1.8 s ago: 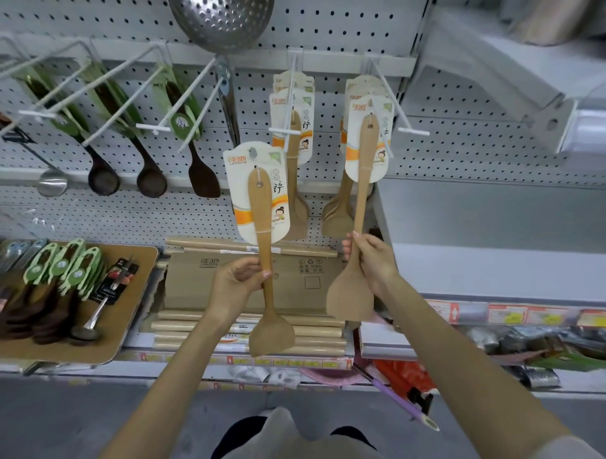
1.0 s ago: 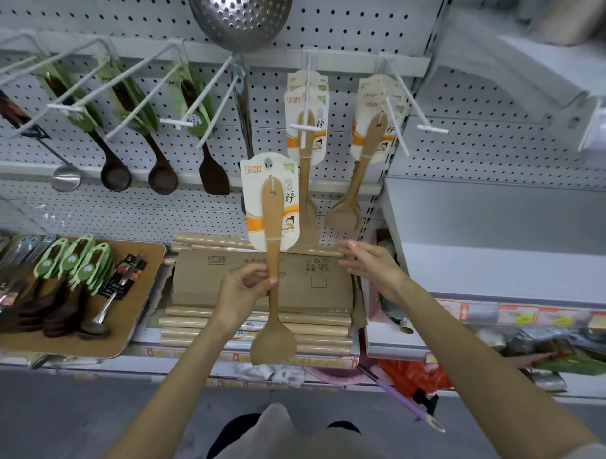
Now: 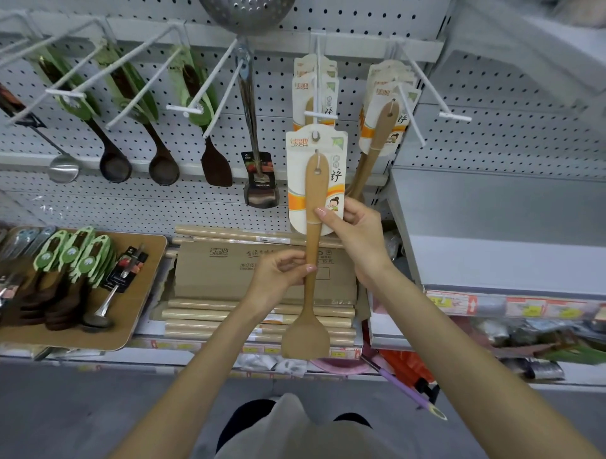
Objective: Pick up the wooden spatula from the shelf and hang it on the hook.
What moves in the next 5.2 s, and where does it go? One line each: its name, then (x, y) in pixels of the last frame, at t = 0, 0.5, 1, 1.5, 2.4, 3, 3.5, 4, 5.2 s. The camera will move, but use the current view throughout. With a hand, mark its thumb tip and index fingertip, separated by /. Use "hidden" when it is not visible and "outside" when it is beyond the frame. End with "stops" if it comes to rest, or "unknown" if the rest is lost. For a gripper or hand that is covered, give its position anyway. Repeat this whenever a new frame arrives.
wooden spatula with white card: (312, 248) (311, 227) (313, 199) (308, 180) (312, 161) stops
left hand: (312, 269)/(314, 260) (311, 234)/(311, 228) (314, 193)/(314, 187) (315, 215)/(306, 206) (172, 329)/(158, 291) outside outside outside outside
right hand: (318, 210)/(317, 201) (325, 254)/(320, 248) (312, 279)/(312, 292) (317, 283)/(319, 278) (222, 313)/(223, 276) outside outside outside outside

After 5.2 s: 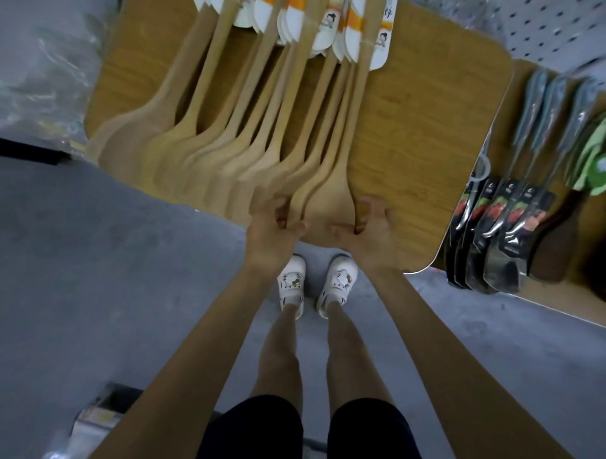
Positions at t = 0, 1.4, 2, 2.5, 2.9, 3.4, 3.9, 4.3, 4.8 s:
wooden spatula with white card: (349, 128) outside hidden hidden hidden hidden hidden hidden hidden
wooden spatula with white card: (337, 131) outside hidden hidden hidden hidden hidden outside outside
left hand: (306, 219)/(299, 210) outside unknown
right hand: (326, 228)/(357, 201) outside unknown

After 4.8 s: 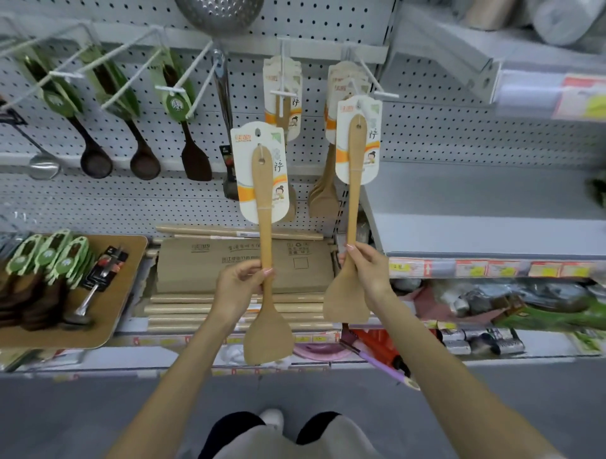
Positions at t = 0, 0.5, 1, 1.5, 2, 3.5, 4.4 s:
wooden spatula with white card: (353, 216) (340, 186) (333, 169) (335, 156) stops
wooden spatula with white card: (266, 246) (246, 247) (241, 243) (270, 248) (275, 243) (275, 179) (273, 157)
left hand: (269, 271)/(273, 265) (248, 269)/(251, 261) (245, 266)/(248, 259) (272, 271)/(276, 268) (280, 261)/(284, 258) (281, 198)/(283, 196) (216, 293)/(205, 265)
right hand: (348, 248)/(342, 246) (337, 217)/(328, 222) (333, 228)/(337, 228) (287, 220)/(283, 211) (282, 195)/(281, 190) (285, 258)/(285, 268) (252, 287)/(259, 264)

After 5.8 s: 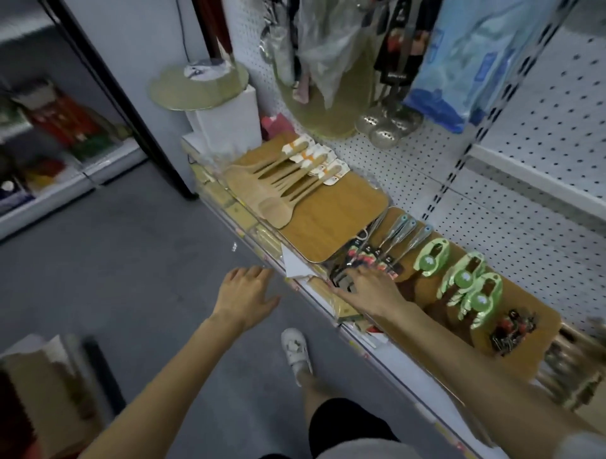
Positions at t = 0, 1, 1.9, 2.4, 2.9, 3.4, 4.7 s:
wooden spatula with white card: (301, 196) (301, 196) (303, 188) (314, 218) (364, 341) outside hidden
wooden spatula with white card: (293, 192) (293, 192) (299, 188) (312, 218) (373, 329) outside hidden
left hand: (283, 293)/(272, 266) (268, 203)/(264, 196) (273, 210)/(266, 204) (284, 235)/(280, 234) (340, 352)/(351, 348) outside unknown
right hand: (333, 287)/(346, 275) (281, 219)/(295, 221) (283, 213)/(288, 220) (298, 241)/(301, 244) (331, 395)/(335, 390) outside unknown

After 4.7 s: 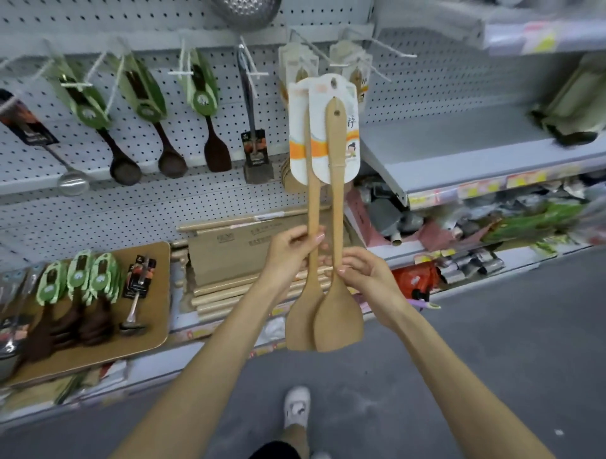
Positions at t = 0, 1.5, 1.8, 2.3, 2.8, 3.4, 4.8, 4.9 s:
wooden spatula with white card: (338, 220) (375, 163) (366, 145) (358, 141) (348, 129) stops
wooden spatula with white card: (313, 220) (314, 191) (312, 190) (313, 190) (318, 191) (320, 186) (298, 131) (298, 131)
left hand: (321, 237)/(326, 230) (328, 196)/(331, 194) (326, 194)/(328, 192) (327, 195)/(328, 194) (331, 196)/(337, 192) (335, 179)/(337, 181) (307, 185)/(296, 180) (302, 204)/(285, 192)
right hand: (336, 269)/(333, 257) (377, 182)/(371, 184) (370, 160)/(365, 162) (360, 160)/(356, 164) (363, 171)/(355, 173) (329, 219)/(330, 229) (324, 207)/(326, 196) (324, 209)/(323, 195)

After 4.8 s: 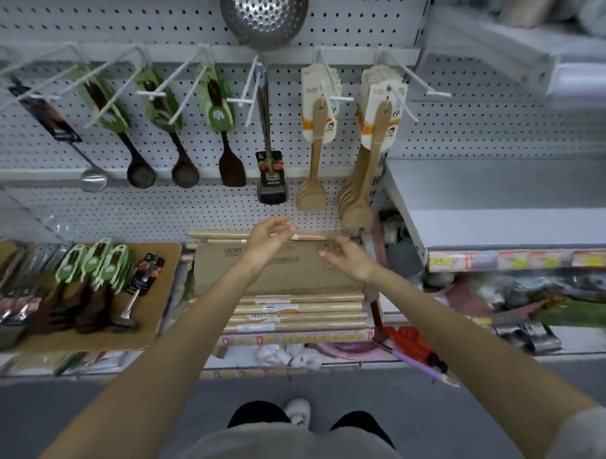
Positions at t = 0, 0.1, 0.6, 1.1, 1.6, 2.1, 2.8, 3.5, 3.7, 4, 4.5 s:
left hand: (297, 227)/(291, 217) (285, 249)/(272, 230) (109, 402)/(87, 379) outside outside outside outside outside outside outside outside
right hand: (316, 253)/(326, 238) (312, 257)/(321, 238) (164, 365)/(172, 318) outside outside outside outside outside outside outside outside

